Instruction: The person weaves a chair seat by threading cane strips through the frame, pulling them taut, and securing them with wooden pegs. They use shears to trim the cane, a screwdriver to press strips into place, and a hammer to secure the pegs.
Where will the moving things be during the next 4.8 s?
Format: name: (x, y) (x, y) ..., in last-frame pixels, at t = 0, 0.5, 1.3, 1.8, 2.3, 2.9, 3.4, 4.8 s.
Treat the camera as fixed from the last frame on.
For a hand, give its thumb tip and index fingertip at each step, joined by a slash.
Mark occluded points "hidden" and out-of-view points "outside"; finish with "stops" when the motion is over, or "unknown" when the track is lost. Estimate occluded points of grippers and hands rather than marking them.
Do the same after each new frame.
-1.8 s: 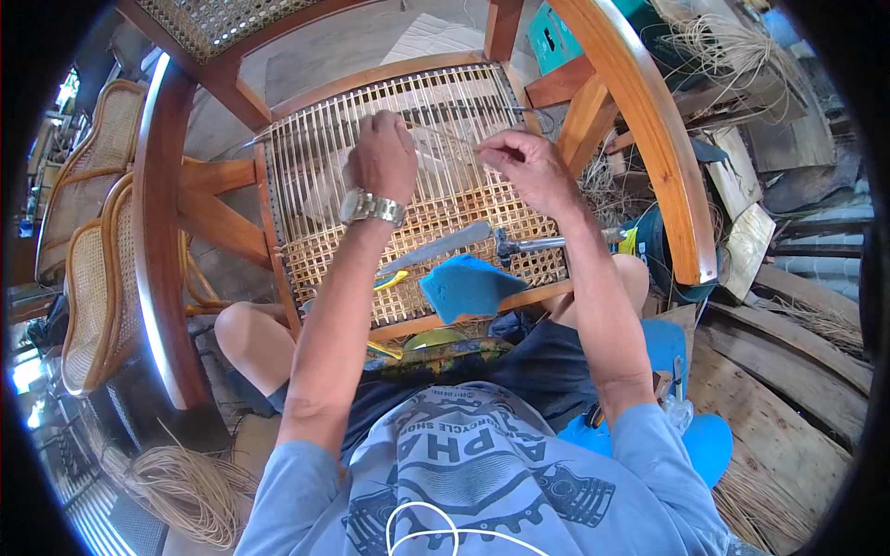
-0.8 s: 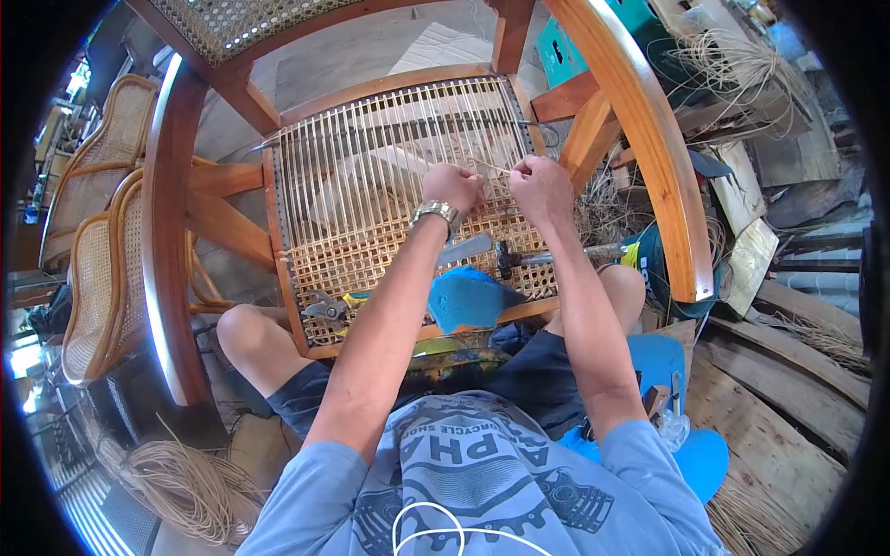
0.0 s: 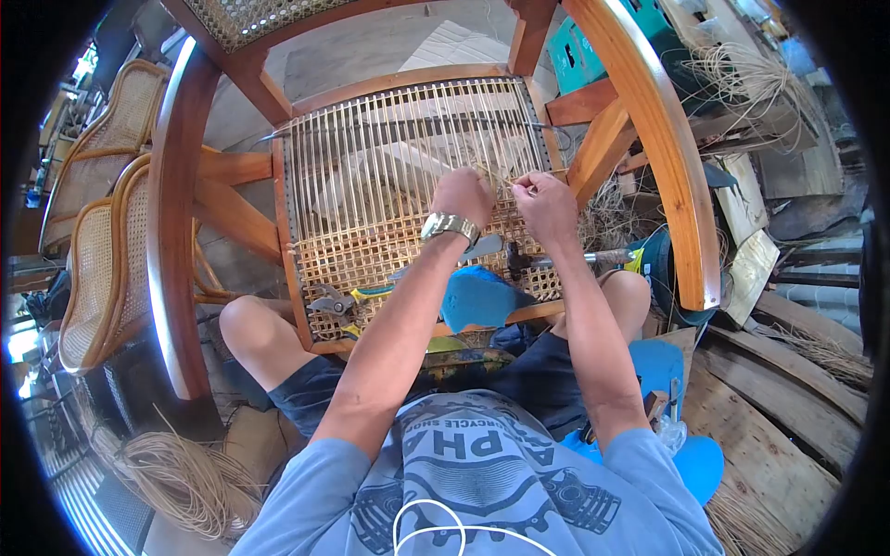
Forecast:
long thin cane strip: (502, 179) (497, 178) (501, 179) (494, 176) (486, 174) (479, 174) (489, 175) (469, 173)
left hand: (482, 179)/(477, 189) (473, 179)/(475, 190) (472, 184)/(472, 192) (476, 181)/(472, 185) (458, 181)/(461, 190) (452, 182)/(453, 189) (467, 179)/(456, 191) (436, 179)/(439, 185)
right hand: (519, 186)/(523, 186) (517, 180)/(517, 179) (521, 183)/(524, 183) (512, 176)/(516, 176) (514, 178)/(518, 177) (510, 176)/(515, 176) (513, 179)/(517, 178) (503, 174)/(510, 174)

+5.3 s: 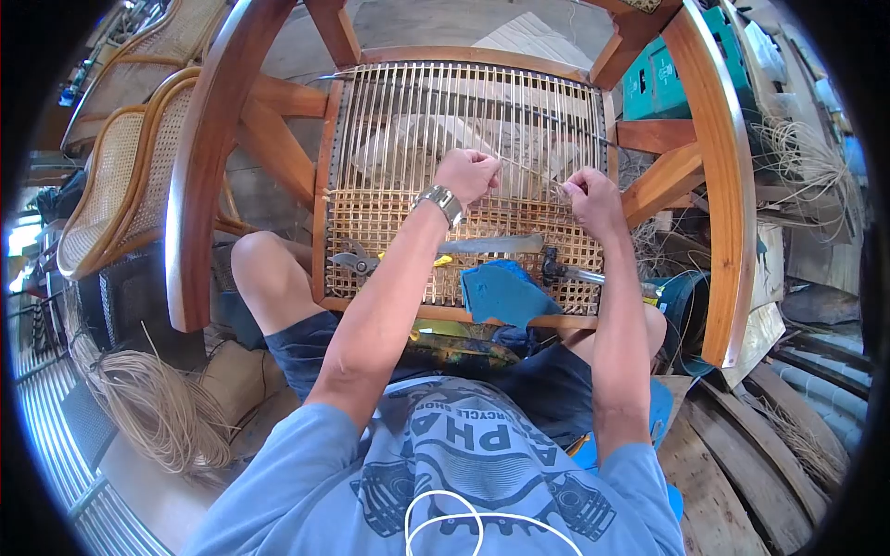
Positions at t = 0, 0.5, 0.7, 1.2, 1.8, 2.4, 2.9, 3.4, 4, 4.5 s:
long thin cane strip: (530, 171) (529, 171) (527, 168) (521, 167) (522, 168) (326, 190) (492, 185) (497, 177) (486, 173) (479, 172)
left hand: (496, 163)/(500, 170) (485, 165)/(481, 166) (486, 166)/(489, 175) (475, 160)/(477, 169) (484, 147)/(483, 155) (273, 204)/(279, 195) (471, 170)/(466, 171) (472, 170)/(467, 175) (457, 168)/(454, 169) (457, 167)/(459, 173)
right hand: (568, 185)/(574, 188) (565, 182)/(570, 186) (563, 180)/(568, 184) (567, 181)/(572, 185) (557, 184)/(559, 178) (362, 200)/(356, 193) (514, 172)/(515, 168) (523, 190)/(521, 189) (507, 187)/(509, 186) (500, 182)/(502, 182)

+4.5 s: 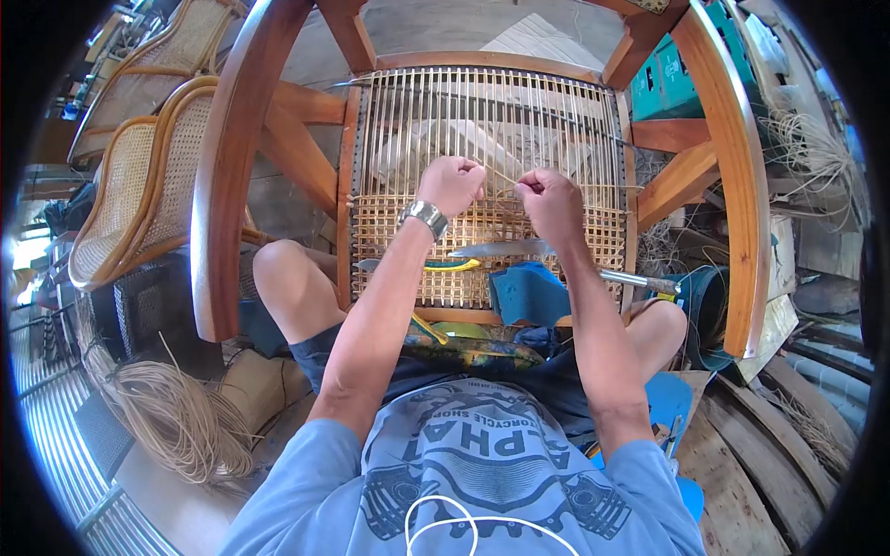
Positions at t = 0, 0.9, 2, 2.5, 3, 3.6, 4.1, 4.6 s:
long thin cane strip: (502, 175) (492, 170) (478, 169) (472, 166) stops
left hand: (480, 171)/(482, 177) (458, 169)/(463, 177) (440, 164)/(441, 169) (430, 161)/(435, 173) (423, 161)/(424, 171) (424, 158)/(421, 173) (435, 153)/(418, 178) (426, 144)/(428, 152)
right hand: (523, 185)/(525, 185) (519, 179)/(522, 181) (507, 175)/(514, 177) (509, 174)/(517, 177) (506, 174)/(514, 176) (508, 173)/(513, 174) (509, 173)/(513, 175) (502, 170)/(507, 169)

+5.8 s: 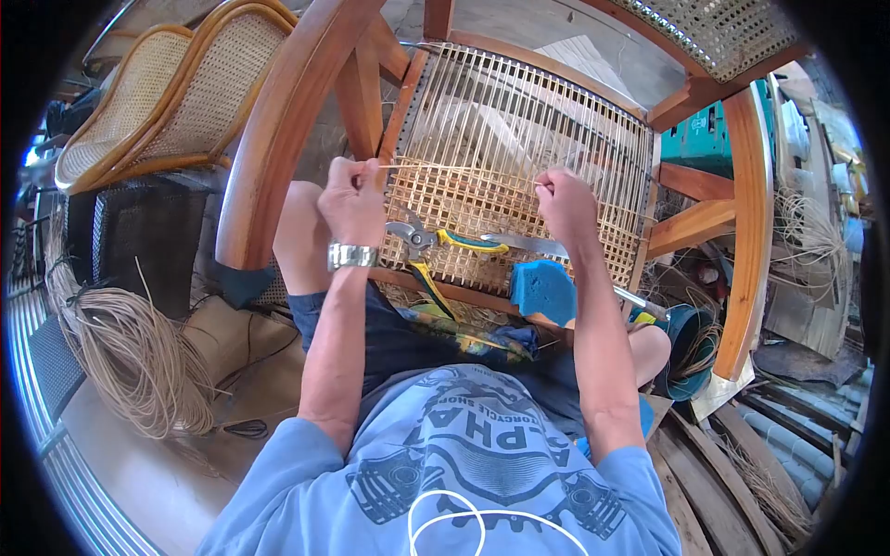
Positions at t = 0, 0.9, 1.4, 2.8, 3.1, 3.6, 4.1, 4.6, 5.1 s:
long thin cane strip: (466, 170) (477, 128) (487, 130) (482, 150) (476, 147) (467, 142) (457, 140) stops
left hand: (373, 163)/(365, 176) (426, 108)/(431, 112) (465, 141)/(462, 142) (447, 143)/(443, 151) (443, 141)/(436, 144) (432, 136)/(427, 142) (421, 131)/(418, 137) stops
right hand: (541, 192)/(545, 187) (518, 122)/(510, 127) (508, 140)/(507, 143) (505, 162)/(510, 163) (503, 154)/(507, 155) (495, 151)/(497, 154) (488, 149)/(492, 153) (493, 152)/(493, 152) (485, 148)/(485, 147)

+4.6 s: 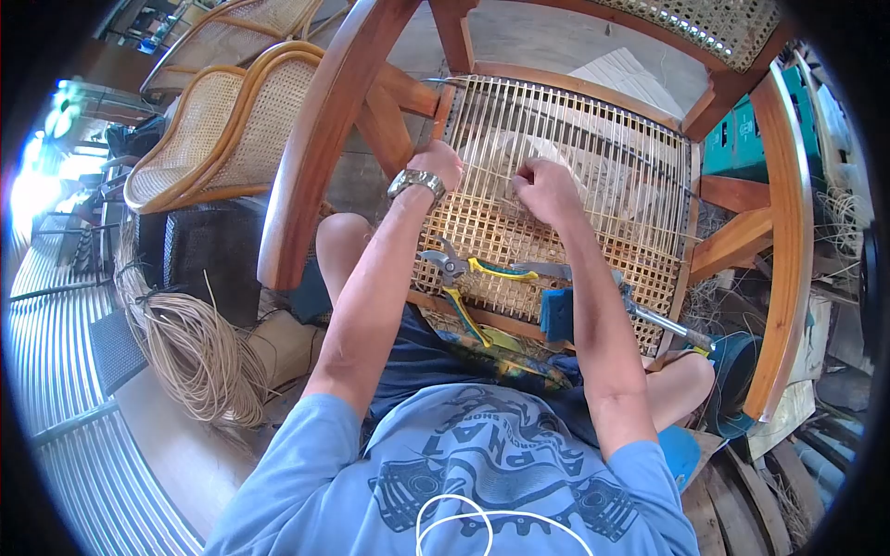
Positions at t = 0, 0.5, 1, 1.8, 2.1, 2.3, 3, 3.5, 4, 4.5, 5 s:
long thin cane strip: (489, 171) (484, 171) (480, 169) (479, 168) (478, 169) (480, 171) (472, 179) (463, 183) (566, 206) (575, 219) (555, 205)
left hand: (453, 165)/(451, 173) (453, 165)/(450, 173) (443, 166)/(439, 180) (443, 165)/(429, 154) (431, 162)/(421, 155) (446, 155)/(441, 154) (421, 185)/(422, 177) (400, 197)/(403, 192) (378, 166)/(374, 164) (359, 172)/(354, 175) (359, 175)/(355, 179)
right hand: (519, 180)/(522, 180) (510, 176)/(513, 175) (506, 179)/(509, 179) (513, 182)/(511, 177) (514, 178)/(511, 179) (511, 179)/(508, 178) (497, 197)/(500, 193) (494, 205)/(494, 198) (495, 195)/(495, 181) (647, 244)/(649, 241) (715, 258)/(715, 242)

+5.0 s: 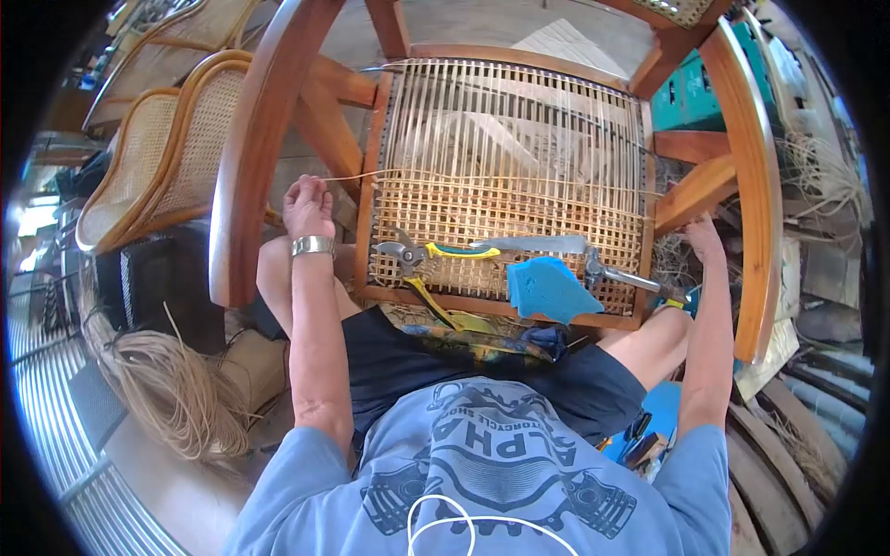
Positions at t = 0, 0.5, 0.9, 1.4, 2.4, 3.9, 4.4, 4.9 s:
long thin cane strip: (508, 178) (506, 176) (491, 174) (474, 173) (457, 174) (495, 179) (498, 178) (497, 187)
left hand: (303, 177)/(300, 182) (325, 178)/(319, 183) (331, 181)/(327, 187) (345, 181)/(344, 183) (353, 172)/(362, 179) (339, 188)/(356, 211) (337, 184)/(366, 199) (335, 186)/(368, 190)
right hand: (677, 212)/(675, 196) (686, 221)/(686, 213) (695, 220)/(695, 213) (636, 325)/(640, 302) (376, 167)/(375, 166) (376, 164)/(370, 161) (389, 139)/(383, 137) (423, 106)/(425, 110)

